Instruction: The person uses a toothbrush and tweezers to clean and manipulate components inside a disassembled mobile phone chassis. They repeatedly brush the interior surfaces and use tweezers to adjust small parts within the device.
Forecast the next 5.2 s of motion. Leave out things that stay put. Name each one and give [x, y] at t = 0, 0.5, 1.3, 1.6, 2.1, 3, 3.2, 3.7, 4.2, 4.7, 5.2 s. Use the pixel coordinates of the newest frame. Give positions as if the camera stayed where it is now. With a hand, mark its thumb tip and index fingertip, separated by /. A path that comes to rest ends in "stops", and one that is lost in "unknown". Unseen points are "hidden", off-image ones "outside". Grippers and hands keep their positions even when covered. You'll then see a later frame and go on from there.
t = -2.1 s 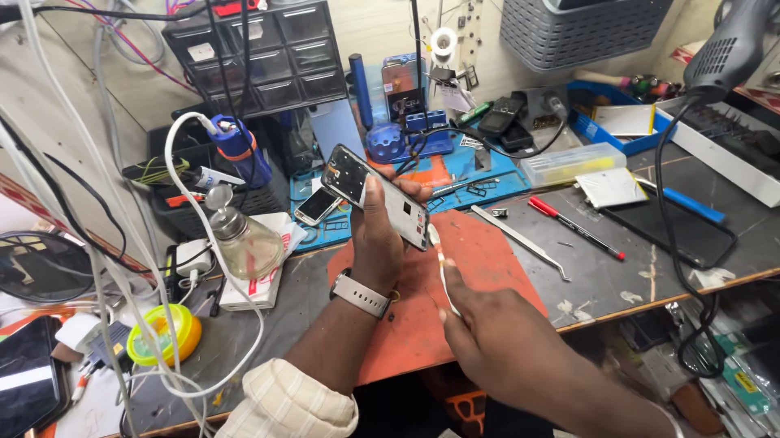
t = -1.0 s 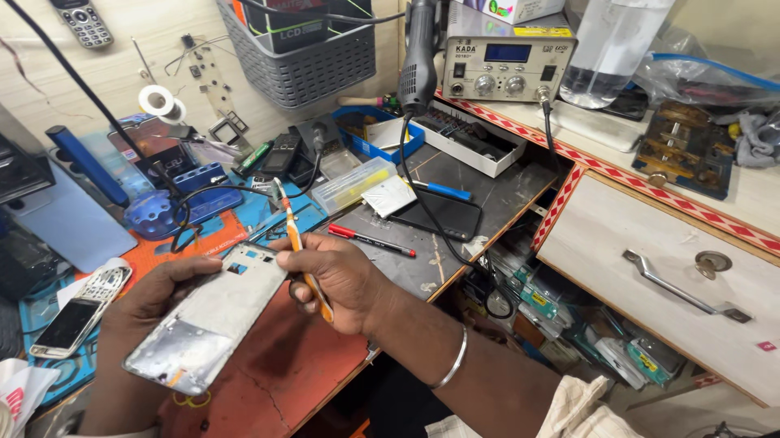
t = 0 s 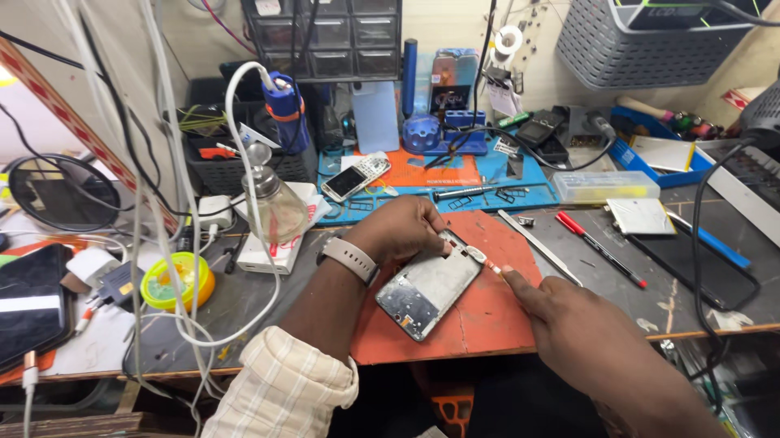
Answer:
phone chassis: [429, 287] [429, 275] [467, 272] [467, 271] [465, 272] [468, 276] [465, 275] [472, 274] [465, 275] [477, 273] hidden
orange and white toothbrush: [502, 274] [492, 262] [486, 253] [491, 270] [488, 259] [502, 287] [487, 261] [487, 249] [487, 266] [467, 199] [273, 182]
left hand: [447, 252]/[440, 237] [443, 247]/[439, 233] [446, 218]/[433, 215] [443, 222]/[444, 223] [445, 224]/[445, 220] [450, 226]/[445, 220] [451, 224]/[448, 220] [453, 219]/[451, 216] [447, 221]/[445, 218] [452, 221]/[448, 219] [455, 220]/[453, 213]
right hand: [537, 317]/[509, 271] [522, 291]/[485, 247] [495, 269]/[493, 256] [510, 307]/[497, 277] [499, 283]/[502, 279] [520, 322]/[511, 298] [498, 280]/[497, 272] [497, 267]/[519, 289] [513, 295]/[517, 286] [488, 243]/[470, 201] [339, 215]/[287, 173]

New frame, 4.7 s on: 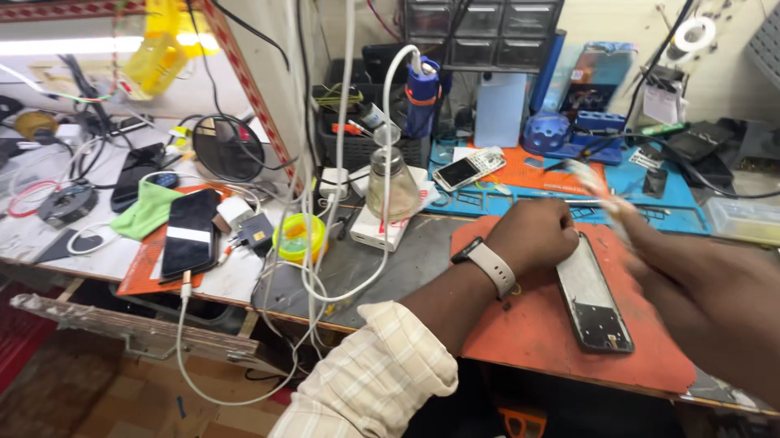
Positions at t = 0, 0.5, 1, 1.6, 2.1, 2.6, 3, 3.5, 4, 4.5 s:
phone chassis: [592, 293] hidden hidden [595, 299] [588, 293] [590, 291] [588, 290] [591, 293] [593, 293] [566, 303]
orange and white toothbrush: [612, 212] [402, 160] [422, 155] [687, 327] [651, 288] [659, 284] [641, 264] [740, 409] [778, 282] [779, 285]
metal tweezers: [691, 273] [691, 273] [691, 273] [691, 273] [691, 273] [691, 273] [691, 273] [691, 273] [691, 273] [766, 297]
left hand: [574, 231]/[567, 228] [579, 231]/[577, 223] [575, 237]/[571, 231] [576, 232]/[567, 227] [578, 235]/[567, 229] [586, 230]/[572, 223] [580, 236]/[572, 229] [582, 236]/[572, 229] [588, 239]/[578, 236] [593, 256]/[577, 236]
right hand: [629, 266]/[615, 214] [465, 204]/[420, 154] [467, 189]/[439, 152] [697, 374]/[682, 313] [669, 341]/[640, 304] [660, 323]/[635, 276] [650, 304]/[626, 277] outside/[705, 382] [725, 311]/[740, 284] [767, 324]/[762, 312]

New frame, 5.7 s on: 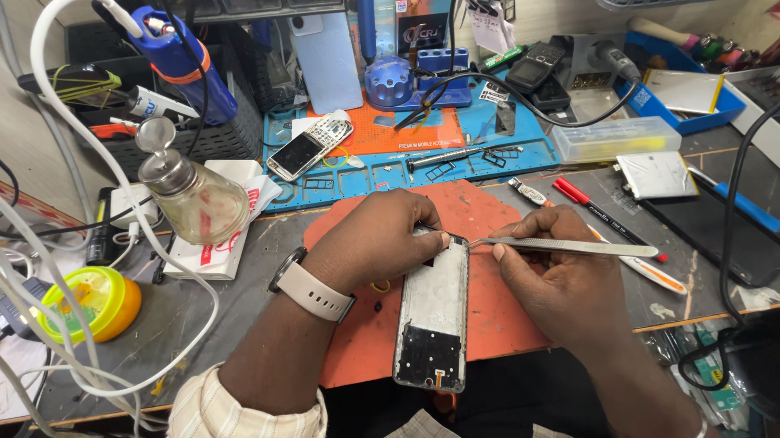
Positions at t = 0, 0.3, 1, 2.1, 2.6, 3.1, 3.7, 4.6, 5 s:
phone chassis: [433, 309] [436, 311] [435, 307] [451, 301] [464, 297] stops
metal tweezers: [563, 246] [568, 247] [581, 269] [653, 286] [577, 272] [564, 269] [540, 280] [542, 256] [547, 261]
left hand: [446, 243]/[435, 241] [447, 244]/[435, 239] [451, 240]/[433, 229] [445, 231]/[444, 224] [439, 227]/[439, 226] stops
right hand: [501, 250]/[522, 236] [501, 249]/[522, 235] [500, 248]/[524, 242] [520, 243]/[535, 231] [498, 246]/[501, 232] [493, 244]/[497, 233] [481, 250]/[488, 247] [486, 237]/[493, 231] [486, 241]/[493, 234]

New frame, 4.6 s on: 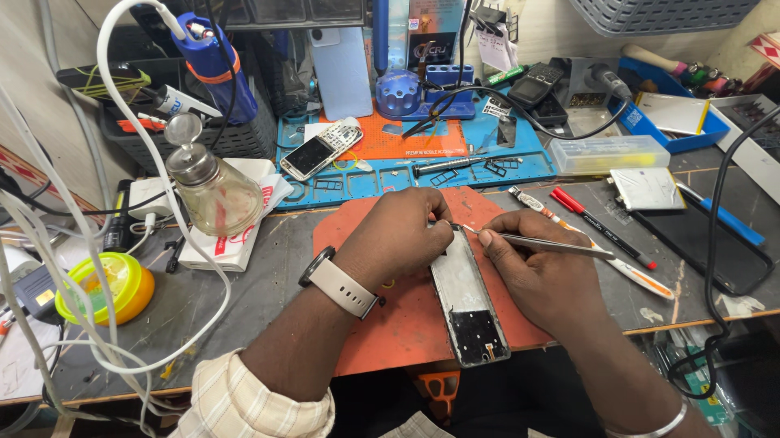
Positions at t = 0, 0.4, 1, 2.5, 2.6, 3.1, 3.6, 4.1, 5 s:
metal tweezers: [541, 243] [538, 251] [543, 254] hidden hidden [587, 243] [555, 209] [555, 191] [541, 200]
right hand: [487, 238]/[493, 233] [487, 242]/[493, 236] [487, 244]/[491, 239] outside outside [511, 234]/[501, 218] [490, 215]/[483, 204] [497, 207]/[499, 208] [482, 220]/[494, 220]

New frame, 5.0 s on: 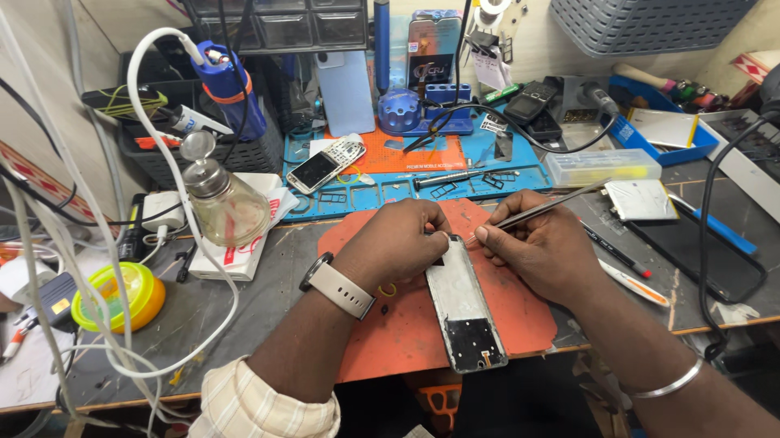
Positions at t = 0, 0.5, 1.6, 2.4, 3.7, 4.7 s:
metal tweezers: [536, 211] [544, 208] [541, 186] [507, 207] [526, 173] [501, 206]
right hand: [481, 230]/[492, 230] [483, 227]/[494, 224] [483, 220]/[485, 204] [496, 223]/[494, 199] [490, 221]/[496, 189] [471, 240]/[476, 222]

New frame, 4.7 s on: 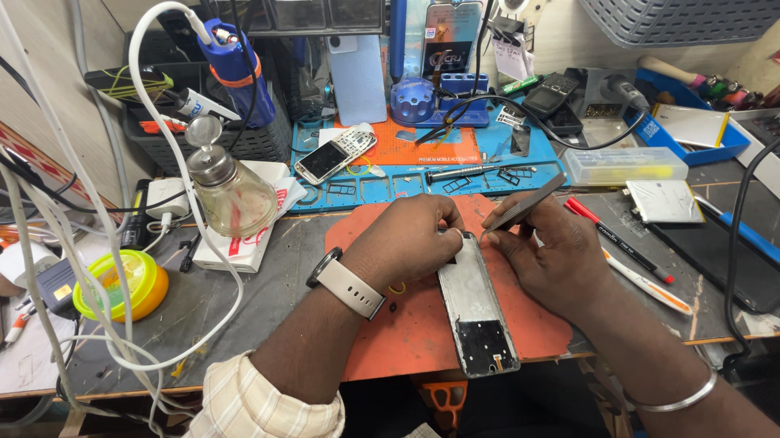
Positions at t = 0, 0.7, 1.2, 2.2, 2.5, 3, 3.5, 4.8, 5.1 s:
metal tweezers: [524, 204] [518, 211] [531, 201] [518, 200] [521, 204] [520, 197] [522, 194] [517, 225] [521, 234]
right hand: [490, 239]/[496, 221] [489, 235]/[490, 221] [491, 235]/[494, 219] [489, 233]/[492, 222] [490, 237]/[490, 226] [485, 236]/[489, 231] [484, 234]/[486, 230] [490, 236]/[486, 231] [495, 240]/[487, 237]

